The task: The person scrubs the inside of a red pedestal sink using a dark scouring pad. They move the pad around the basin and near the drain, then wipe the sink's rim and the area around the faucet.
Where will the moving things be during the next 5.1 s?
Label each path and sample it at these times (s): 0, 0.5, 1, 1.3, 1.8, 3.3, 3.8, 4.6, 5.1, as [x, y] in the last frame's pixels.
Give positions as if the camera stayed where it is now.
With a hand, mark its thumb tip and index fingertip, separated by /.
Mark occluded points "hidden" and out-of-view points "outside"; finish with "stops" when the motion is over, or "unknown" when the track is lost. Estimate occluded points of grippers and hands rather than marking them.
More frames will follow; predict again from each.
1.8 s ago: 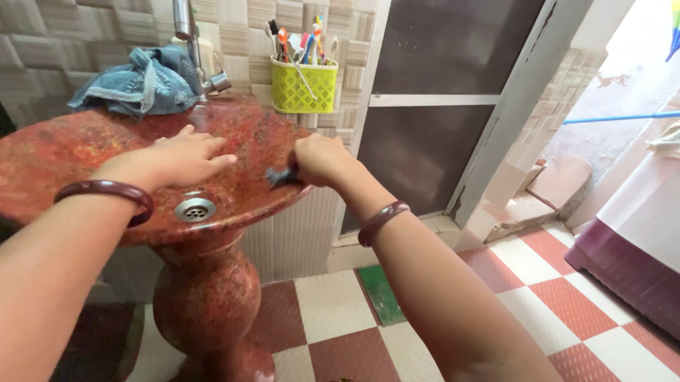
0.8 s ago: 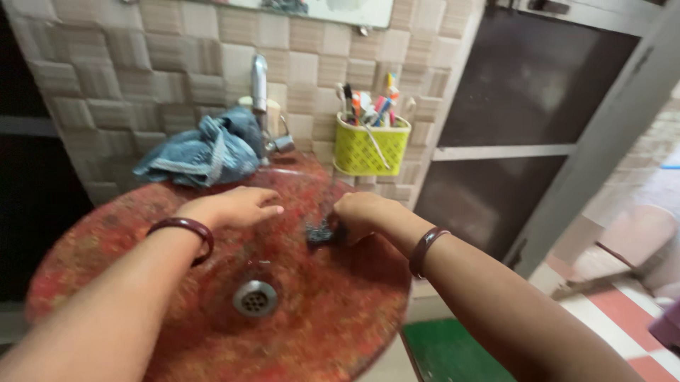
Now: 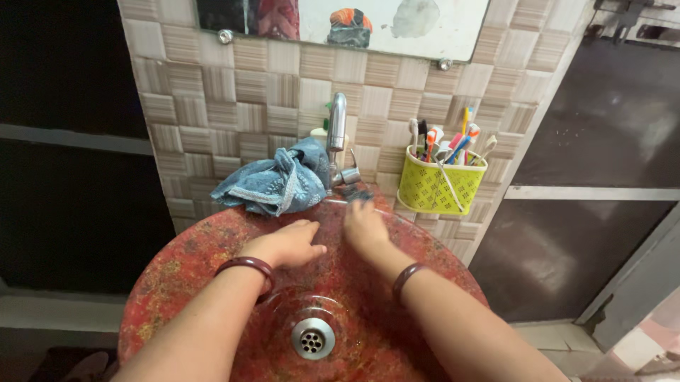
dark steel scouring pad: [359, 198] [351, 198] [366, 188] [362, 188] [356, 186] [360, 208] [343, 224] [300, 247] [296, 256]
left hand: [323, 249]/[317, 223] [327, 253]/[324, 218] [333, 248]/[329, 213] [330, 249]/[324, 216] [331, 255]/[327, 223] [288, 245]/[291, 235] [294, 245]/[294, 229] [293, 245]/[292, 232] [294, 246]/[293, 235]
right hand: [353, 224]/[356, 217] [350, 219]/[348, 213] [371, 201]/[369, 194] [367, 201]/[364, 196] [356, 192]/[362, 187] [365, 225]/[367, 221] [355, 237]/[354, 214] [319, 274]/[316, 258] [309, 279]/[308, 269]

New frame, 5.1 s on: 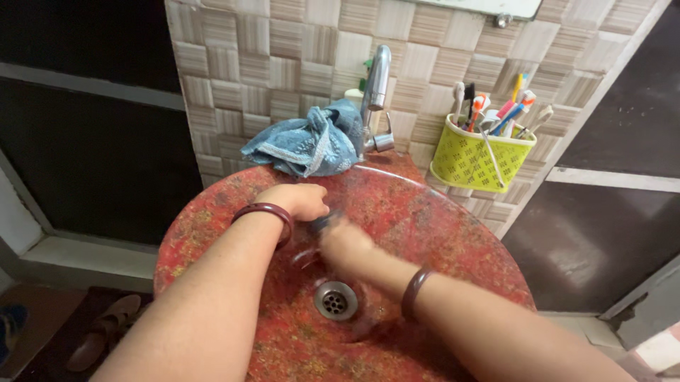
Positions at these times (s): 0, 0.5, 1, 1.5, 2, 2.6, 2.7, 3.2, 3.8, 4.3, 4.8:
dark steel scouring pad: [323, 223] [355, 205] [363, 190] [364, 180] [342, 189] [280, 223] [268, 230] [266, 258] [263, 305] [432, 332] [456, 276]
left hand: [324, 212]/[322, 201] [329, 212]/[328, 198] [309, 198]/[312, 192] [285, 201]/[290, 196] [275, 196]/[278, 189] [257, 170]/[260, 163] [257, 168]/[259, 164] [260, 177]/[261, 172] [259, 171]/[260, 168] [284, 165]/[294, 162] [297, 279]/[305, 267]
right hand: [335, 246]/[334, 237] [363, 227]/[365, 226] [376, 209]/[376, 200] [368, 208]/[370, 178] [334, 231]/[346, 194] [278, 251]/[257, 202] [277, 248]/[261, 207] [295, 228]/[272, 183] [273, 331]/[229, 294] [462, 374]/[475, 358] [486, 300]/[469, 297]

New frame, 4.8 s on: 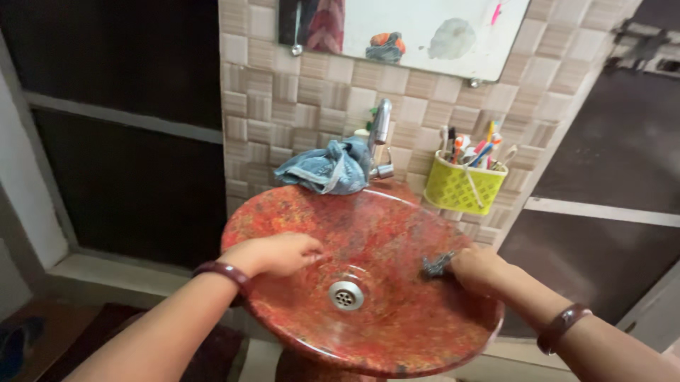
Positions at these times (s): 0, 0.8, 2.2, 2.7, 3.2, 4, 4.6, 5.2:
dark steel scouring pad: [438, 265] [395, 218] [326, 277] [327, 291] [358, 290] [366, 299] [362, 288] [351, 217]
left hand: [317, 262]/[322, 256] [342, 228]/[347, 225] [329, 224]/[330, 226] [332, 224]/[333, 226] [332, 224]/[332, 227] [333, 225]/[333, 228] [339, 235]/[343, 230] [344, 223]/[343, 215]
right hand: [460, 281]/[448, 282] [411, 225]/[404, 223] [344, 287]/[340, 281] [343, 300]/[328, 291] [361, 306]/[363, 292] [370, 316]/[369, 300] [375, 293]/[379, 278] [363, 222]/[358, 203]

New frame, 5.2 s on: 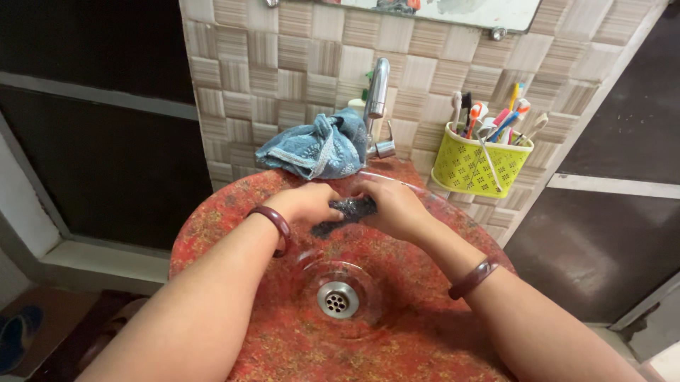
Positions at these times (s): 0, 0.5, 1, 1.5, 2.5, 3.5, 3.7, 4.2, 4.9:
dark steel scouring pad: [347, 212] [354, 201] [360, 211] [338, 295] [338, 304] [343, 294] [324, 295] [335, 300] [341, 299]
left hand: [340, 219]/[339, 208] [350, 202]/[348, 203] [335, 199]/[334, 206] [334, 226]/[335, 234] [326, 221]/[322, 226] [314, 220]/[313, 229] stops
right hand: [362, 219]/[355, 195] [362, 206]/[364, 184] [362, 222]/[361, 192] [355, 307]/[324, 286] [344, 302]/[340, 293] [342, 303]/[341, 284] [339, 309]/[336, 303] [339, 301]/[340, 297] [344, 300]/[341, 284]

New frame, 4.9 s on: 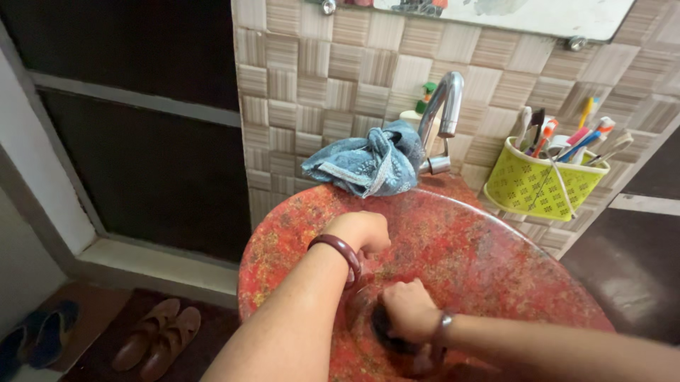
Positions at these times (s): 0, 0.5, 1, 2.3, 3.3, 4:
dark steel scouring pad: [391, 327] [390, 326] [390, 331] [404, 322] [388, 332] [386, 332]
left hand: [373, 242]/[369, 251] [368, 243]/[365, 254] [372, 245]/[368, 254] [370, 246]/[362, 256] [363, 247]/[356, 255] [367, 250]/[359, 260]
right hand: [395, 328]/[391, 309] [394, 331]/[384, 314] [395, 332]/[384, 314] [423, 338]/[407, 314] [391, 317]/[392, 314] [390, 329]/[384, 321]

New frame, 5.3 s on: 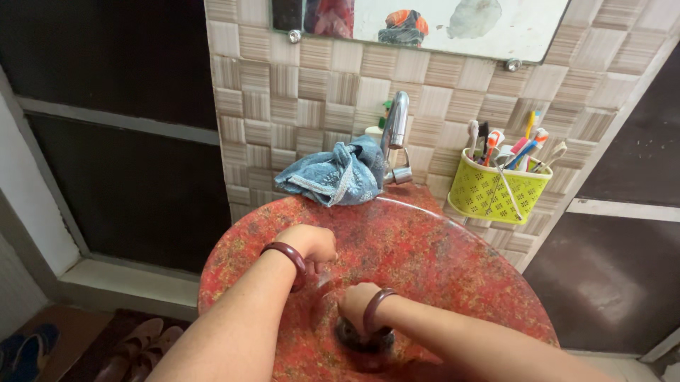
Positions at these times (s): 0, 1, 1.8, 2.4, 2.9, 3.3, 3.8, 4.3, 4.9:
dark steel scouring pad: [360, 335] [358, 338] [354, 331] [399, 278] [358, 338] [366, 288] [374, 281] stops
left hand: [327, 258]/[323, 267] [329, 259]/[324, 268] [330, 258]/[325, 271] [333, 258]/[326, 270] [333, 259]/[326, 271] [341, 263]/[337, 270] [360, 273]/[366, 267] [385, 246]/[400, 218] [383, 229]/[390, 184]
right hand: [368, 338]/[359, 320] [357, 328]/[353, 319] [354, 338]/[350, 315] [392, 283]/[387, 264] [362, 345]/[347, 322] [376, 283]/[369, 265] [460, 185]/[459, 183] [506, 169]/[501, 157] [517, 146]/[527, 135]

